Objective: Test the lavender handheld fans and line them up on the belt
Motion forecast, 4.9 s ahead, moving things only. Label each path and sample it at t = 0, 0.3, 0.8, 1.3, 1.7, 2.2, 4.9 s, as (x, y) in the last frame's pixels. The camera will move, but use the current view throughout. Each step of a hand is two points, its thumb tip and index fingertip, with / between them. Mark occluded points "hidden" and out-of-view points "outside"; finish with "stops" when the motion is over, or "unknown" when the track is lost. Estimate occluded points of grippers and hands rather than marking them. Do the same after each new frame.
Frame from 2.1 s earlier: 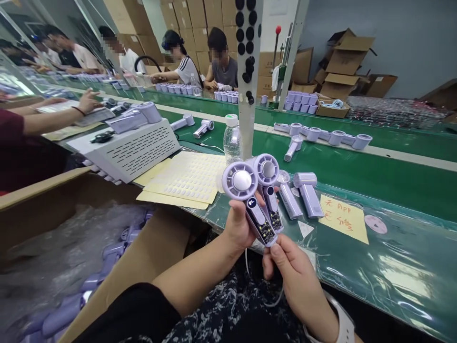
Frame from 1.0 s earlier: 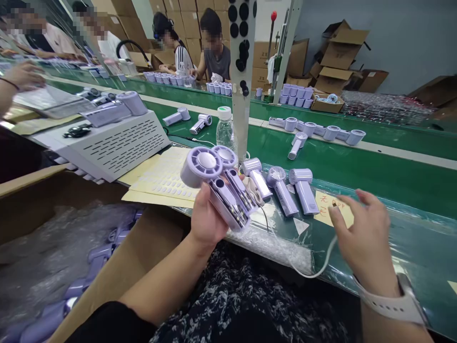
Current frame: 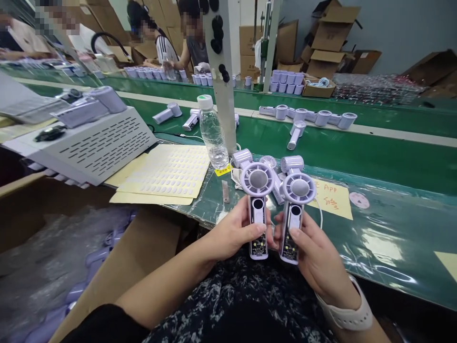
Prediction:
lavender handheld fan: (257, 205) (256, 208) (255, 217) (256, 205) (258, 206) (269, 214) (301, 195)
lavender handheld fan: (295, 210) (297, 212) (297, 223) (294, 214) (301, 216) (309, 220) (333, 239)
left hand: (269, 227)/(265, 215) (269, 231)/(268, 219) (268, 227)/(267, 220) (269, 217)/(261, 210) (270, 220)/(262, 211) (263, 212)/(266, 203) (340, 218)/(322, 166)
right hand: (290, 223)/(281, 214) (290, 225)/(279, 217) (290, 228)/(280, 218) (294, 222)/(280, 218) (294, 223)/(283, 223) (320, 219)/(298, 215) (301, 226)/(323, 173)

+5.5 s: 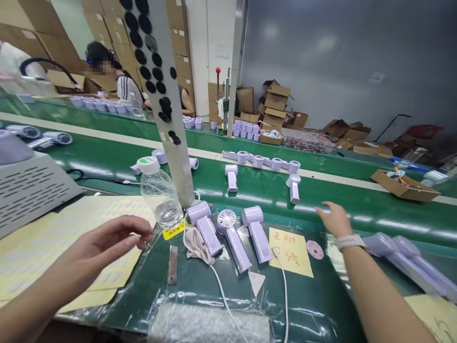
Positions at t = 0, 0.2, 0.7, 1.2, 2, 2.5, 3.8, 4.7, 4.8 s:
lavender handheld fan: (231, 176) (231, 176) (231, 181) (218, 277) outside hidden outside outside outside
lavender handheld fan: (293, 186) (284, 178) (239, 175) (238, 273) hidden hidden outside outside outside
white charging cable: (286, 305) (286, 305) (286, 305) outside outside outside outside stops
right hand: (318, 207)/(323, 204) (272, 187)/(275, 185) (238, 187)/(241, 184) (264, 265)/(264, 285) outside outside (270, 334)/(251, 293) (277, 332)/(263, 313) (276, 331)/(264, 309)

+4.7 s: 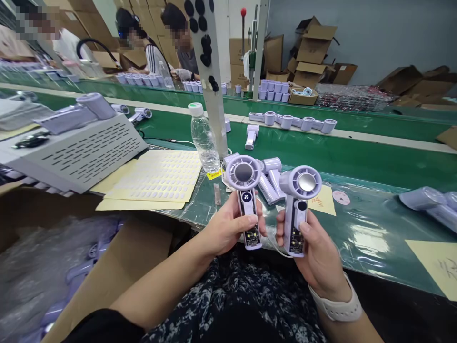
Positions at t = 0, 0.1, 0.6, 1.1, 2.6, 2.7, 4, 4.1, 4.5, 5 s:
lavender handheld fan: (246, 195) (246, 195) (248, 195) (247, 202) (249, 205) (249, 205) (261, 212) (264, 211) (271, 218) (266, 220)
lavender handheld fan: (298, 204) (300, 202) (300, 206) (300, 211) (301, 215) (306, 215) (310, 225) (314, 224) (305, 225) (293, 227)
left hand: (262, 216)/(257, 198) (262, 214)/(255, 198) (261, 219)/(257, 195) (257, 213)/(256, 201) (248, 197)/(244, 200) (249, 197)/(245, 200) (260, 216)/(268, 206) (264, 219)/(264, 201) (267, 227)/(261, 213) (266, 228)/(255, 215)
right hand: (298, 217)/(287, 212) (297, 218)/(287, 210) (298, 226)/(288, 217) (299, 222)/(290, 218) (315, 212)/(287, 216) (315, 214)/(288, 216) (318, 213)/(296, 222) (324, 216)/(305, 214) (309, 213)/(300, 208) (302, 215)/(289, 212)

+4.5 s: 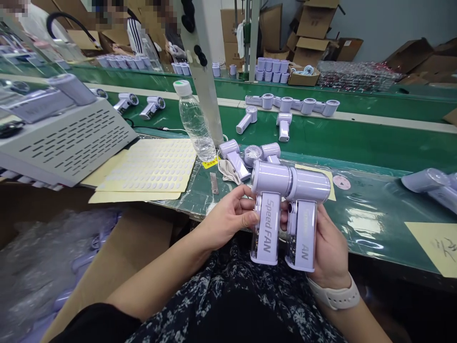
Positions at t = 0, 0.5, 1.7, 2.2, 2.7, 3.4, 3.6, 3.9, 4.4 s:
lavender handheld fan: (268, 206) (264, 207) (240, 217) (284, 223) (283, 221) (165, 237) (141, 264) (153, 240) (174, 237)
lavender handheld fan: (306, 212) (291, 214) hidden hidden (283, 193) (392, 174) (352, 174) stops
clear plastic bottle: (194, 122) (194, 122) (194, 122) (194, 122) (194, 122) (194, 122) (194, 122) (190, 128) (188, 113)
left hand: (264, 215)/(258, 201) (263, 216)/(252, 203) (258, 204)/(240, 165) (306, 274)/(284, 202) (290, 299)/(260, 193) (151, 239)/(177, 210) (135, 259)/(158, 247) (139, 251)/(164, 218) (163, 255)/(185, 218)
right hand: (309, 199)/(298, 195) (301, 201)/(287, 199) unknown

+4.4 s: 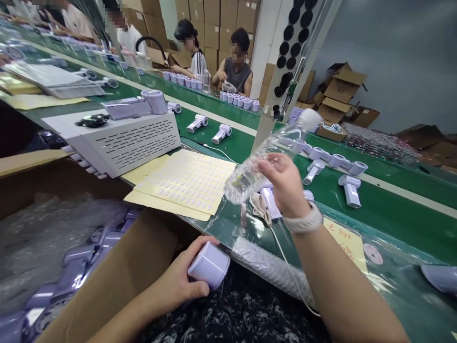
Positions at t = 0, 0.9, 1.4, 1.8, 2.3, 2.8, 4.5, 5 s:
lavender handheld fan: (209, 267) (208, 256) (217, 254) (232, 238) (255, 256) (258, 259) outside outside
lavender handheld fan: (351, 189) (351, 189) (351, 189) (351, 189) (351, 189) (351, 189) (402, 199) (383, 194)
clear plastic bottle: (268, 159) (286, 263) (243, 155) stops
white wiping cloth: (260, 208) (260, 208) (260, 208) (261, 204) (270, 256) (274, 257) (261, 185) (261, 185)
left hand: (206, 290)/(215, 245) (213, 254)/(213, 231) (219, 269)/(213, 236) (237, 261)/(219, 225) (271, 281)/(251, 239) (271, 280)/(251, 244) unknown
right hand: (252, 162)/(262, 160) (282, 226)/(258, 249) (233, 160)/(245, 152) (268, 202)/(267, 209) (257, 262)/(262, 270) (266, 257)/(274, 269) (402, 222)/(402, 214) (370, 192)/(380, 192)

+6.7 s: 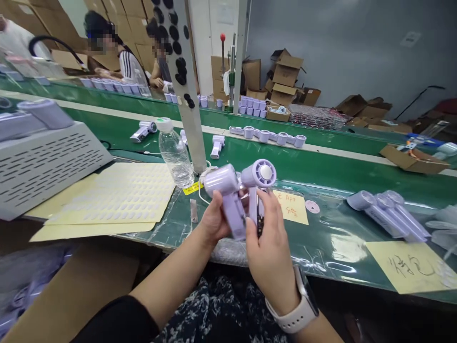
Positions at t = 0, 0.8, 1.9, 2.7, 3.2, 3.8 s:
lavender handheld fan: (257, 189) (127, 222) (143, 228) (180, 220) (197, 194) (181, 201)
lavender handheld fan: (228, 195) (148, 245) (167, 249) (182, 240) (200, 208) (192, 220)
white charging cable: (283, 237) (283, 237) (283, 237) (276, 280) (225, 315) (222, 309)
white wiping cloth: (206, 177) (209, 183) (216, 204) hidden hidden hidden
left hand: (210, 191)/(242, 199) (95, 232)/(146, 239) (110, 237)/(160, 253) (130, 229)/(189, 239) (153, 210)/(208, 214) (129, 229)/(196, 226)
right hand: (257, 221)/(258, 191) (208, 175)/(207, 180) (194, 188)/(194, 190) (269, 219)/(274, 227) (220, 248)/(219, 272) (222, 246)/(226, 275)

